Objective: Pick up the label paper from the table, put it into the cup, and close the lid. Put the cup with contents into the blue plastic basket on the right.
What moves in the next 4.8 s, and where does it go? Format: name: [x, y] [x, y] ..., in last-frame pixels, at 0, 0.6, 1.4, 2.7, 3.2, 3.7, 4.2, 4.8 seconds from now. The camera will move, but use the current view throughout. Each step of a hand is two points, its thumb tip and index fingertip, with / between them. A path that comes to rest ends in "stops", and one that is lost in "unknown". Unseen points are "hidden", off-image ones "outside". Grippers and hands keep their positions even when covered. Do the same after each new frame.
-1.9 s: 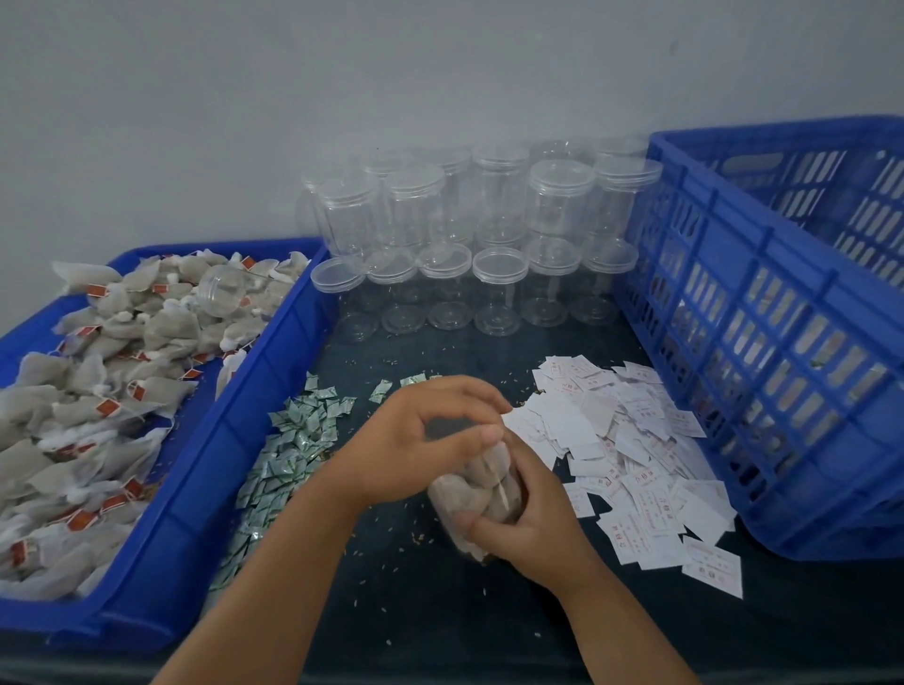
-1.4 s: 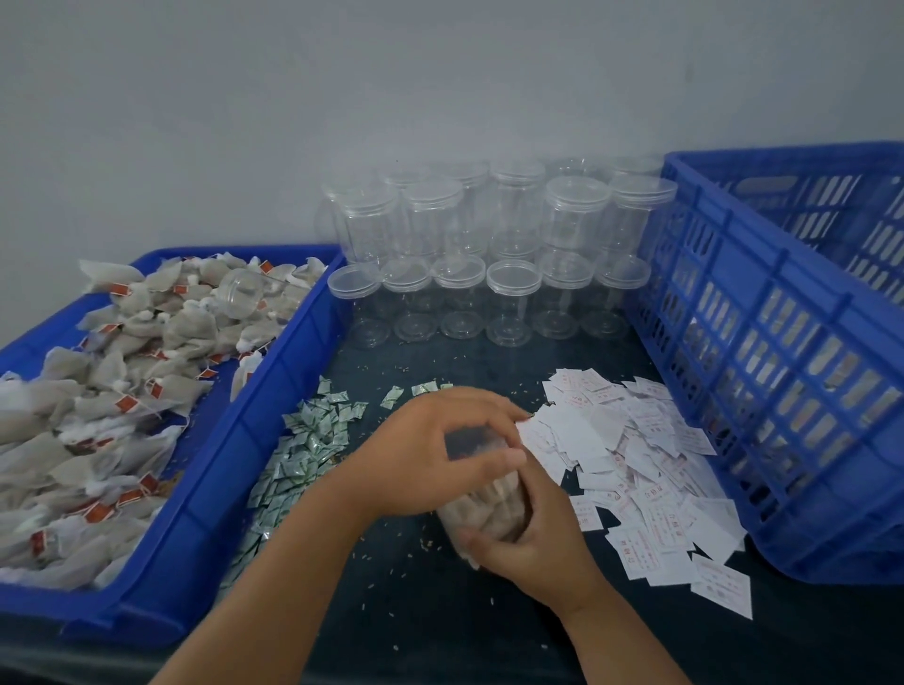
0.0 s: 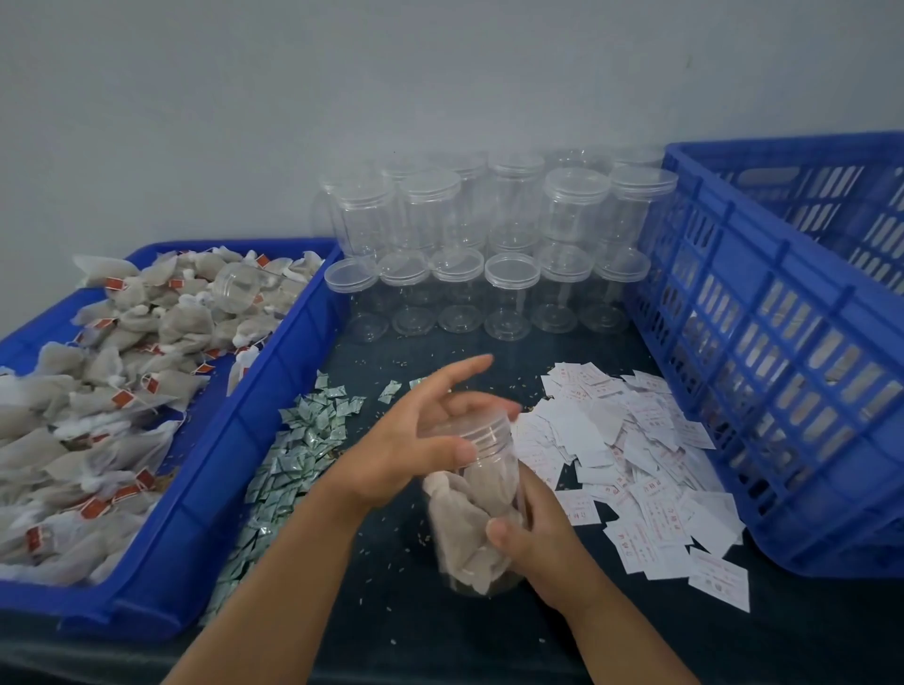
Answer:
clear plastic jar: [476, 516] [477, 492] [484, 513] [438, 472] [830, 289] outside outside hidden
clear round plastic lid: [468, 429] [468, 420] [476, 433] [447, 433] outside outside outside hidden
left hand: [494, 461]/[488, 370] [479, 455]/[477, 375] [510, 456]/[491, 370] [397, 395]/[439, 389] [667, 386]/[657, 409] [697, 454]/[674, 454] stops
right hand: [473, 510]/[461, 455] [466, 500]/[474, 433] [464, 513]/[464, 452] [404, 495]/[433, 385] [893, 243]/[882, 134] outside outside [826, 196]/[829, 167]

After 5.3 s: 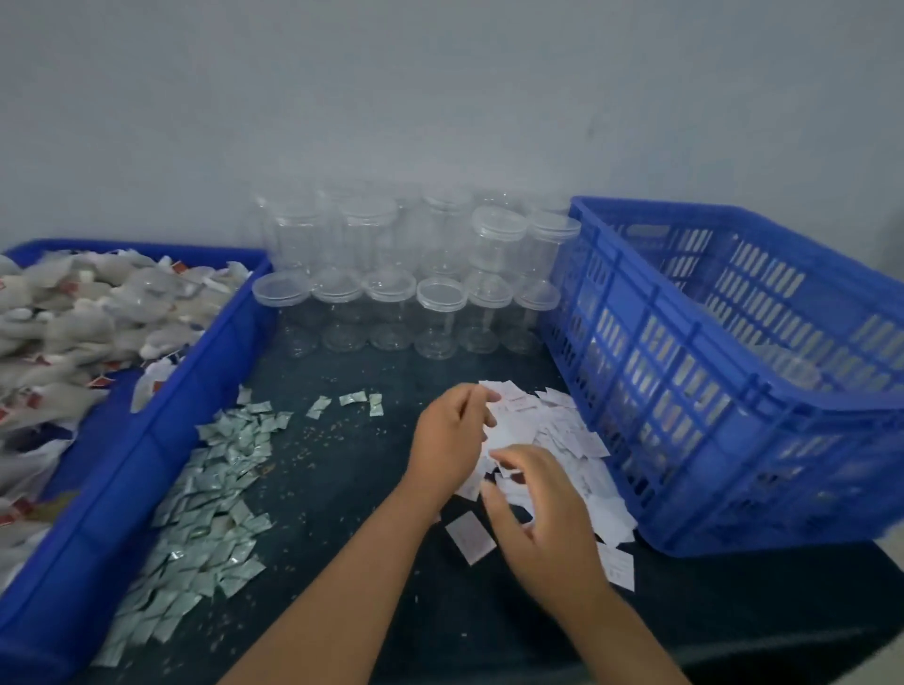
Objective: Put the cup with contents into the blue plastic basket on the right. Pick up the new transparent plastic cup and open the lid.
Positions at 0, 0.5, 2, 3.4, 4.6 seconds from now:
clear plastic jar: [371, 242] [371, 242] [375, 287] [435, 441] [378, 469]
clear round plastic lid: [369, 210] [369, 210] [369, 233] [311, 436] [313, 480]
left hand: [475, 391]/[493, 406] [323, 366]/[339, 376] [326, 403]/[343, 437] [299, 413]/[314, 399] [46, 529]/[67, 511]
right hand: [484, 477]/[485, 456] [374, 569]/[378, 539] [342, 295]/[393, 260] [389, 472]/[458, 417] [345, 536]/[389, 441]

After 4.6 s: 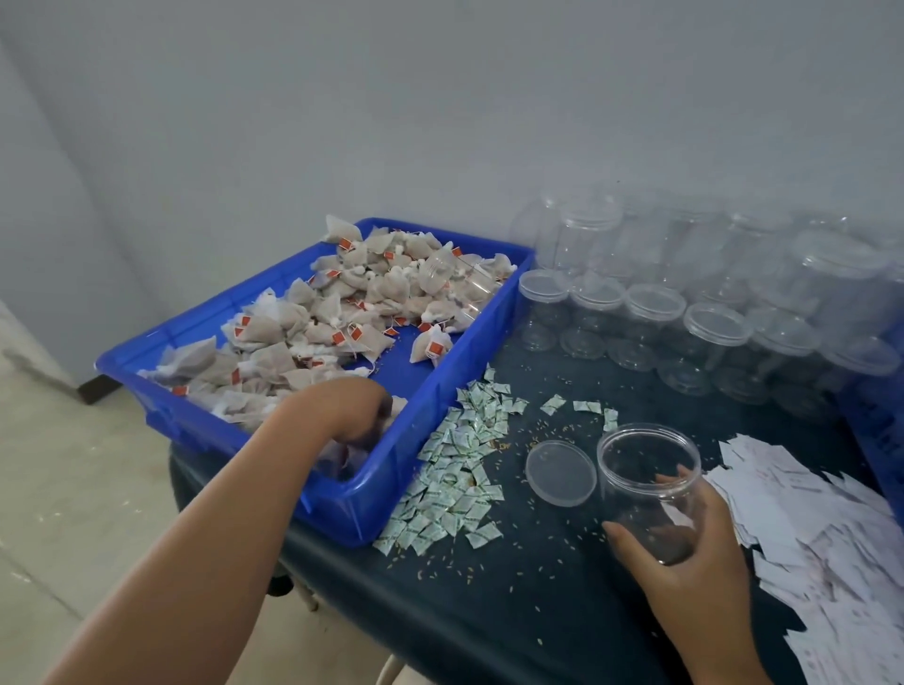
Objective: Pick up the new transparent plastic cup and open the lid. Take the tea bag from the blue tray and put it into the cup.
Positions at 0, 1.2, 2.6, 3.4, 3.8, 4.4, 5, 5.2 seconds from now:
white tea bag with red tag: hidden [623, 433] [652, 499] [637, 499] [633, 515] [631, 512] stops
white tea bag with red tag: hidden hidden hidden [399, 350] [632, 432] [652, 477] stops
white tea bag with red tag: [431, 346] [431, 346] [431, 346] [431, 346] [431, 346] [431, 346] [418, 326] [414, 309]
left hand: [365, 432]/[374, 423] [655, 461]/[630, 425] [549, 338]/[557, 345] [404, 362]/[386, 350] [651, 445]/[634, 416] [405, 342]/[408, 340] [433, 336]/[415, 342] [430, 328]/[418, 333]
right hand: [604, 546]/[669, 471] [600, 535]/[655, 469] [623, 535]/[670, 472] [610, 534]/[650, 475] [600, 537]/[647, 480] [601, 554]/[647, 476] [594, 541]/[639, 472] [598, 539]/[642, 474]

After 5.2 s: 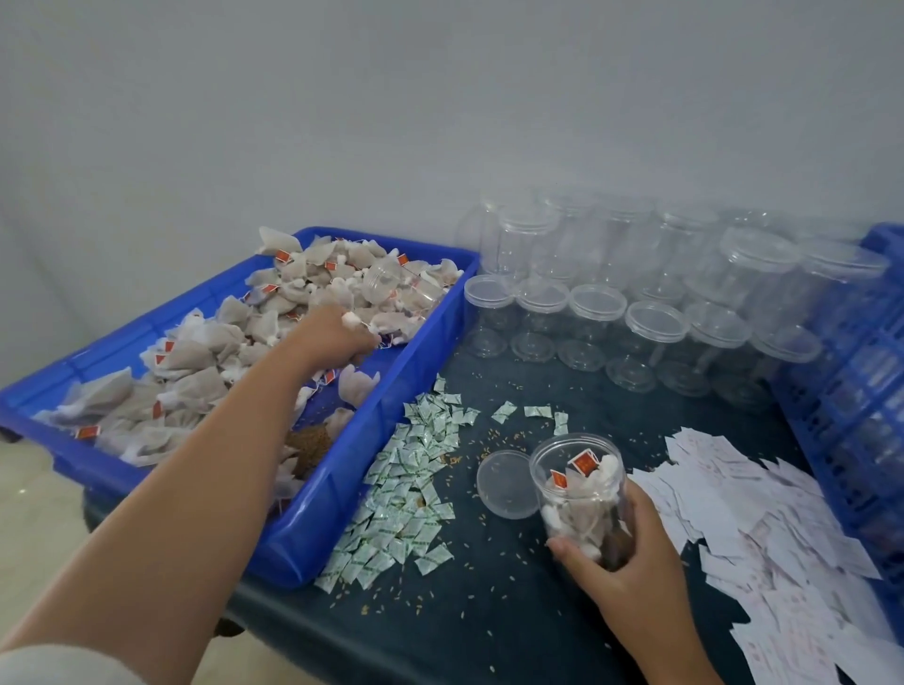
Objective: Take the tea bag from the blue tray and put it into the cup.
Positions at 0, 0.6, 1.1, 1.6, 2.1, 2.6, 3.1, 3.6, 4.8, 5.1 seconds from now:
clear plastic jar: [583, 499] [587, 509] [603, 496] [596, 497] [594, 496] [594, 496] [669, 492] [742, 495] [628, 502] [652, 490]
white tea bag with red tag: [353, 323] [591, 487] [609, 517] [606, 520] [606, 523] [608, 524] [678, 524] [744, 521] [642, 530] [662, 519]
small green sachet: hidden hidden hidden hidden [493, 424] [508, 475] stops
white label paper with red print: hidden hidden hidden hidden hidden hidden hidden [640, 505] [612, 487] [635, 471]
left hand: [371, 342]/[358, 348] [592, 475]/[574, 488] [440, 471]/[439, 462] [447, 475]/[448, 475] [496, 435]/[501, 427] [540, 429]/[515, 411] [599, 411]/[604, 413] [645, 526]/[624, 503] [617, 458]/[593, 414] [530, 419]/[527, 413]
right hand: [544, 554]/[586, 481] [550, 556]/[589, 486] [564, 541]/[607, 481] [558, 543]/[600, 477] [553, 543]/[604, 474] [556, 543]/[612, 472] [619, 517]/[693, 475] [687, 503]/[760, 496] [590, 533]/[652, 469] [606, 523]/[663, 473]

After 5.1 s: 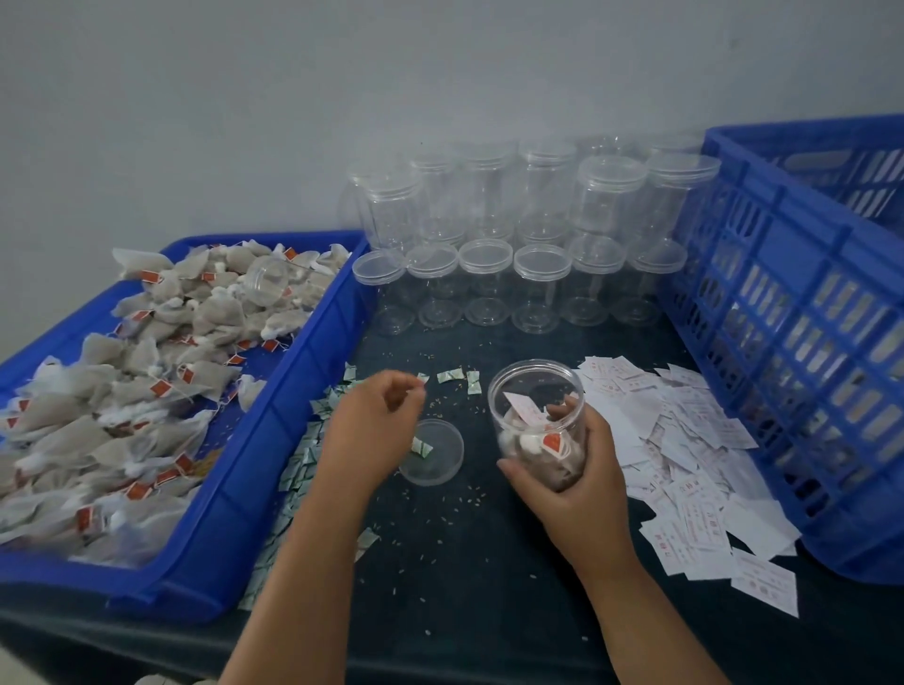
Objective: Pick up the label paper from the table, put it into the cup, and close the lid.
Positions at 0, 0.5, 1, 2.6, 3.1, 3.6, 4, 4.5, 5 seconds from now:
clear plastic jar: [541, 424] [536, 424] [526, 436] hidden hidden hidden hidden hidden hidden
clear round plastic lid: [431, 452] [427, 449] [402, 428] hidden hidden hidden hidden hidden hidden
white tea bag with red tag: [552, 448] [547, 445] [539, 461] hidden hidden hidden hidden hidden hidden
small green sachet: [420, 448] [409, 444] [395, 437] hidden hidden hidden hidden hidden hidden
white label paper with red print: [524, 410] [520, 409] [516, 429] hidden hidden hidden hidden hidden hidden
left hand: [424, 386]/[423, 380] [441, 451]/[423, 430] [372, 391]/[402, 385] unknown
right hand: [502, 466]/[551, 405] [499, 466]/[543, 407] [491, 486]/[539, 411] unknown

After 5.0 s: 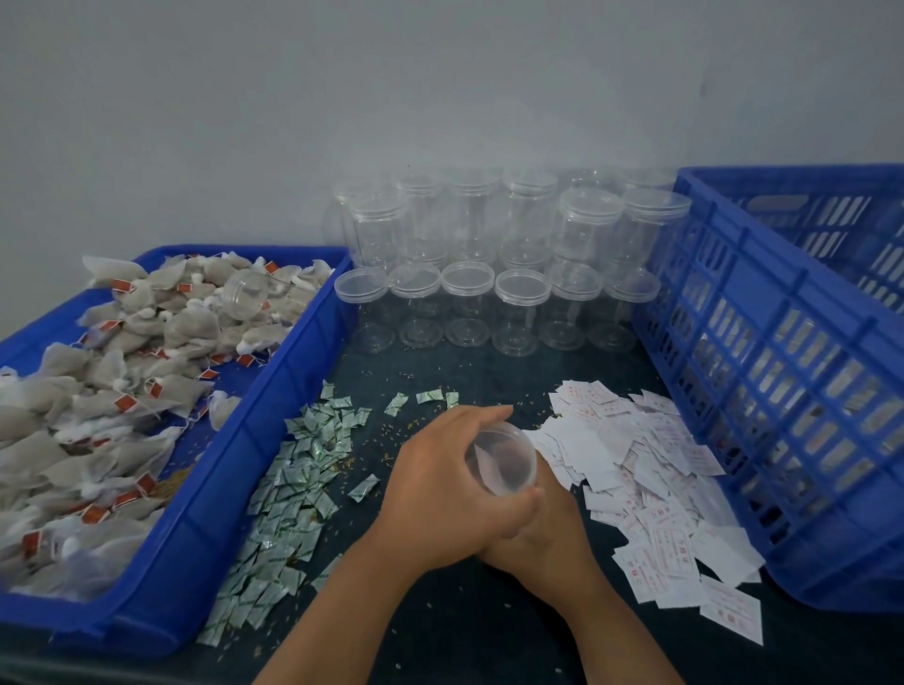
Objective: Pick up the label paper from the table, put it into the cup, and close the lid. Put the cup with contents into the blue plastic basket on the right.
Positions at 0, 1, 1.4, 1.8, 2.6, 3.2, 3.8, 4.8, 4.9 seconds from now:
clear plastic jar: hidden hidden [806, 170] outside outside hidden hidden hidden hidden
clear round plastic lid: hidden hidden [879, 94] outside outside hidden hidden hidden hidden
empty clear plastic jar with lid: [518, 311] [518, 311] [518, 311] [518, 311] [518, 311] [518, 311] [518, 311] [500, 348] [484, 401]

